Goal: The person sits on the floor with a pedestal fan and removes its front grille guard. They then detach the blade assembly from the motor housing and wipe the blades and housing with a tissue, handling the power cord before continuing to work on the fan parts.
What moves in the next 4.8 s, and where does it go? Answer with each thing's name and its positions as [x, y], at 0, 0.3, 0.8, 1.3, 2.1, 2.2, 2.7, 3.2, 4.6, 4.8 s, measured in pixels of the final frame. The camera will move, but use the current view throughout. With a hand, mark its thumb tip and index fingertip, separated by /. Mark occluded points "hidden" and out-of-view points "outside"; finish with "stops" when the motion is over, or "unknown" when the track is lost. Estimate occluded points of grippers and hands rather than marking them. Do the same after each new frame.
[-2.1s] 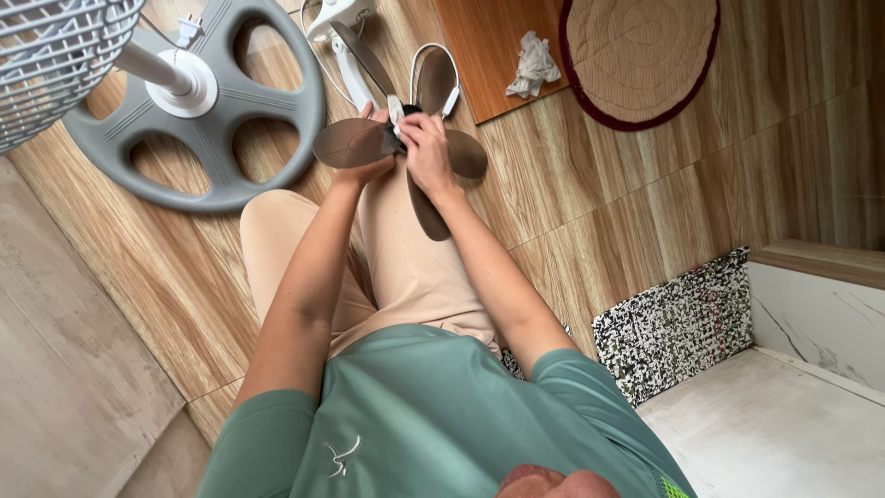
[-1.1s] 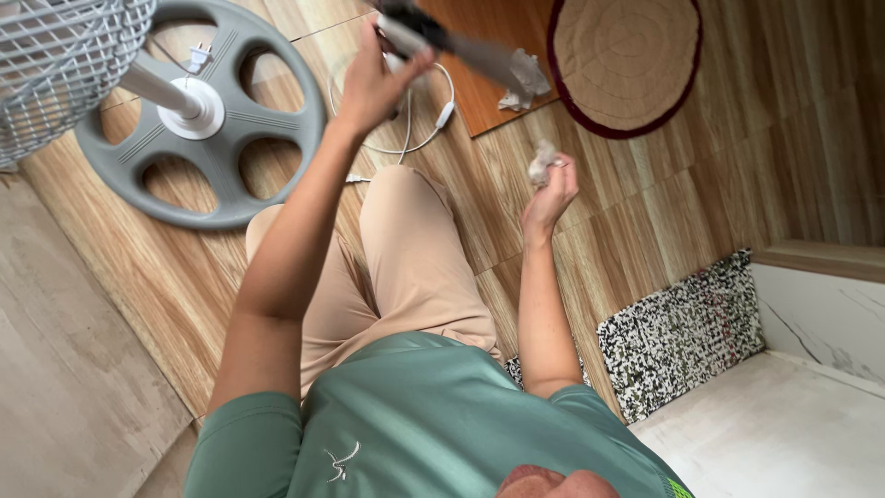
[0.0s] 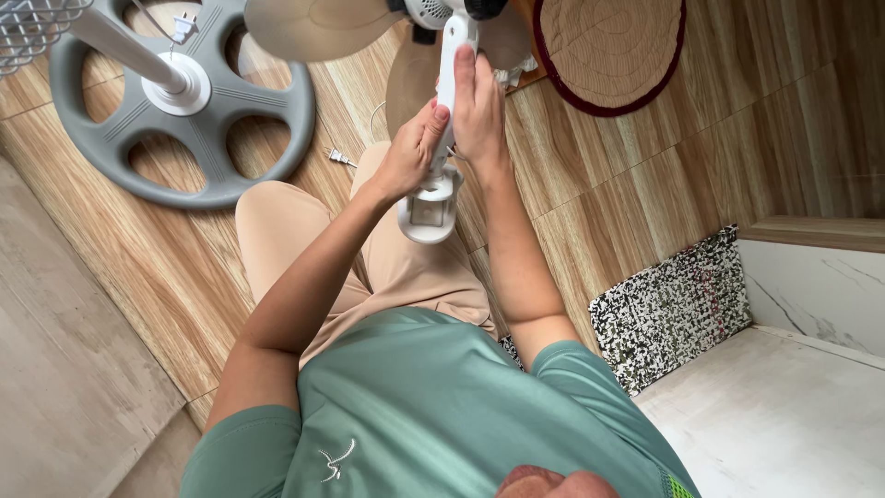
small white clip fan with translucent brown blades: [454, 35] [444, 48] [398, 34] [387, 46] [389, 54] [387, 53] [395, 55] [313, 44] [380, 45] [371, 44]
crumpled white tissue: [484, 106] [466, 94] [402, 188] [389, 197] [401, 184] [404, 185] [412, 152] [496, 174] hidden [433, 142]
left hand: [442, 110]/[459, 97] [430, 98]/[437, 64] [413, 74]/[385, 32] [402, 73]/[377, 34] [381, 76]/[393, 49] [376, 74]/[393, 53] [401, 95]/[400, 61] [347, 74]/[323, 22] [410, 141]/[380, 75] [403, 122]/[377, 71]
right hand: [464, 57]/[445, 71] [471, 113]/[462, 92] [400, 223]/[399, 192] [400, 225]/[385, 202] [439, 190]/[420, 181] [435, 187]/[415, 180] [404, 152]/[406, 140] [502, 163]/[492, 164] [436, 120]/[438, 129] [434, 124]/[437, 135]

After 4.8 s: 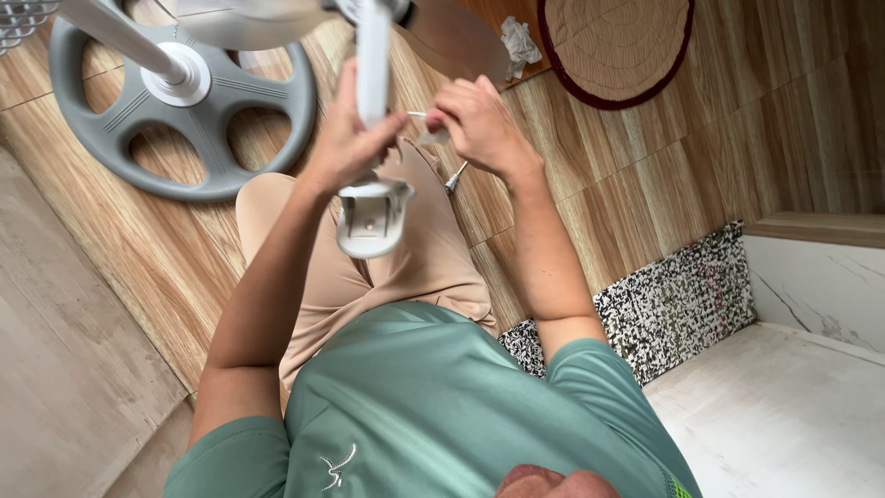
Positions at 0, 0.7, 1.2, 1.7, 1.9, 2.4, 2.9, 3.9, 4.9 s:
small white clip fan with translucent brown blades: [373, 33] [339, 21] [316, 21] [423, 42] [356, 25] [256, 23] [316, 39] [388, 42] [382, 57]
crumpled white tissue: [436, 134] [449, 211] [512, 184] [444, 142] [464, 163] [518, 182] [550, 127] [388, 122] [407, 95]
left hand: [406, 113]/[379, 62] [377, 87]/[345, 37] [363, 86]/[324, 41] [435, 150]/[413, 83] [391, 101]/[359, 54] [306, 47]/[266, 12] [348, 80]/[330, 50] [366, 128]/[372, 91] [389, 138]/[376, 98]
right hand: [436, 116]/[440, 127] [447, 200]/[445, 211] [500, 171]/[498, 182] [445, 131]/[438, 139] [463, 146]/[459, 155] [521, 156]/[514, 172] [562, 103]/[562, 93] [378, 126]/[381, 111] [381, 102]/[389, 84]

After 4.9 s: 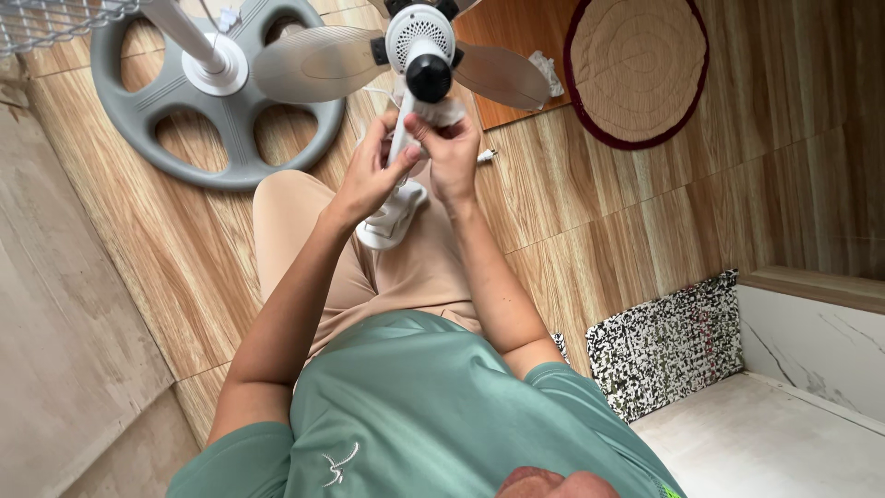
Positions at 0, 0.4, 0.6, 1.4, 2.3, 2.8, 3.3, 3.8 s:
small white clip fan with translucent brown blades: [420, 76] [434, 140] [433, 188] [440, 224] [439, 215] [440, 213] [436, 208] [431, 198]
crumpled white tissue: [438, 113] [510, 123] [496, 137] [415, 184] [452, 151] [470, 123] [442, 99] [461, 160]
left hand: [417, 151]/[408, 113] [428, 192]/[411, 156] [411, 221]/[409, 194] [428, 250]/[420, 222] [408, 236]/[415, 213] [422, 244]/[416, 214] [399, 227]/[410, 209] [399, 224]/[409, 200]
right hand: [413, 117]/[422, 102] [499, 130]/[501, 120] [503, 134]/[494, 128] [428, 193]/[414, 161] [432, 175]/[464, 140] [453, 149]/[462, 132] [436, 103]/[433, 89] [466, 175]/[460, 165]

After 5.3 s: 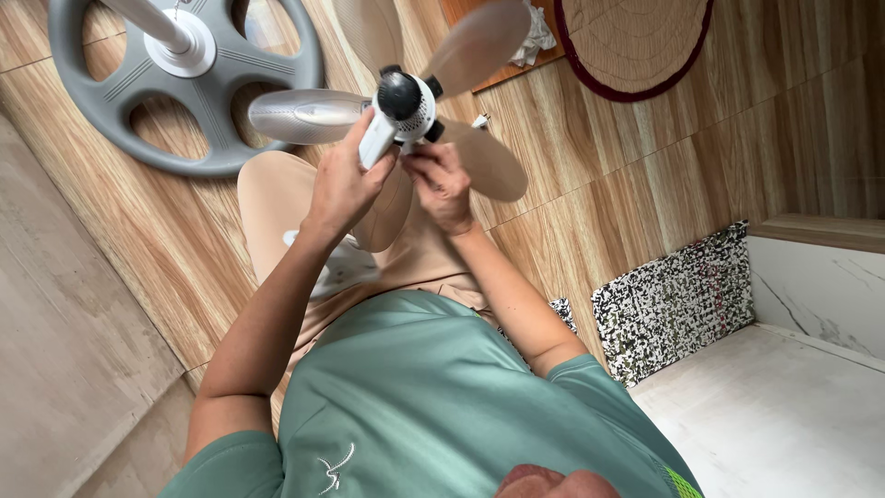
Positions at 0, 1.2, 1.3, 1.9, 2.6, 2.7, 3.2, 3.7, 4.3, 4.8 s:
small white clip fan with translucent brown blades: [396, 113] [403, 100] [396, 95] [358, 82] [388, 89] [387, 91] [405, 123] [430, 99] [395, 34] [349, 75]
crumpled white tissue: [411, 147] [455, 127] [452, 131] [531, 150] [537, 133] [538, 130] [544, 112] [575, 101] [453, 79] [392, 92]
left hand: [394, 154]/[378, 107] [398, 151]/[387, 105] [396, 147]/[385, 104] [371, 125]/[359, 104] [389, 143]/[382, 114] [383, 144]/[374, 107] [392, 175]/[386, 132] [398, 135]/[390, 104] [367, 35]/outside [323, 24]/outside
right hand: [418, 154]/[415, 146] [437, 124]/[451, 101] [438, 141]/[457, 114] [513, 167]/[525, 143] [369, 152]/[363, 132] [384, 167]/[373, 142] [531, 101]/[533, 92] [563, 63]/[561, 61] [437, 46]/[437, 50] [399, 105]/[389, 55]

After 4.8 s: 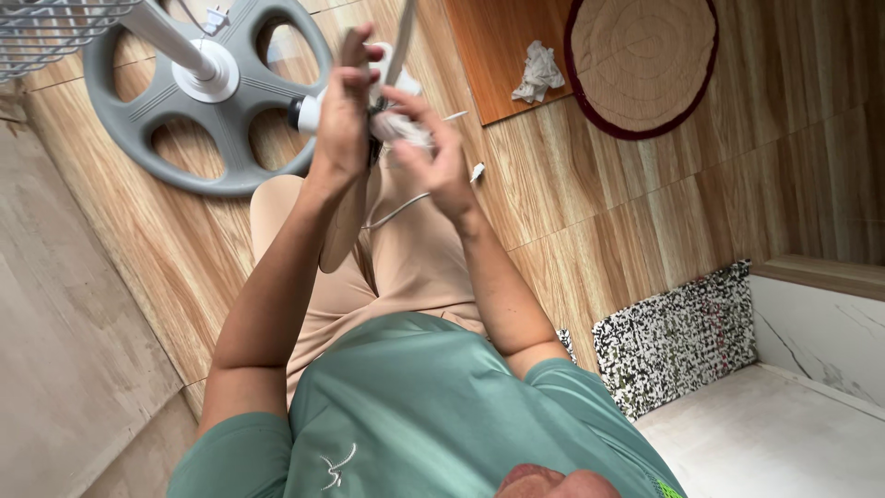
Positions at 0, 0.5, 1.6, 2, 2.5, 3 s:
small white clip fan with translucent brown blades: [362, 113] [354, 145] [348, 133] stops
crumpled white tissue: [402, 130] [347, 114] [366, 139] [365, 145] [365, 173] [354, 171]
left hand: [342, 69]/[364, 18] [302, 110]/[350, 50] [268, 101]/[333, 68] [267, 95]/[328, 63] [273, 88]/[328, 61] [253, 83]/[315, 58]
right hand: [408, 142]/[401, 96] [348, 114]/[343, 97] [367, 149]/[365, 139] [361, 157]/[361, 157] [358, 179]/[352, 168] [362, 155]/[361, 150]

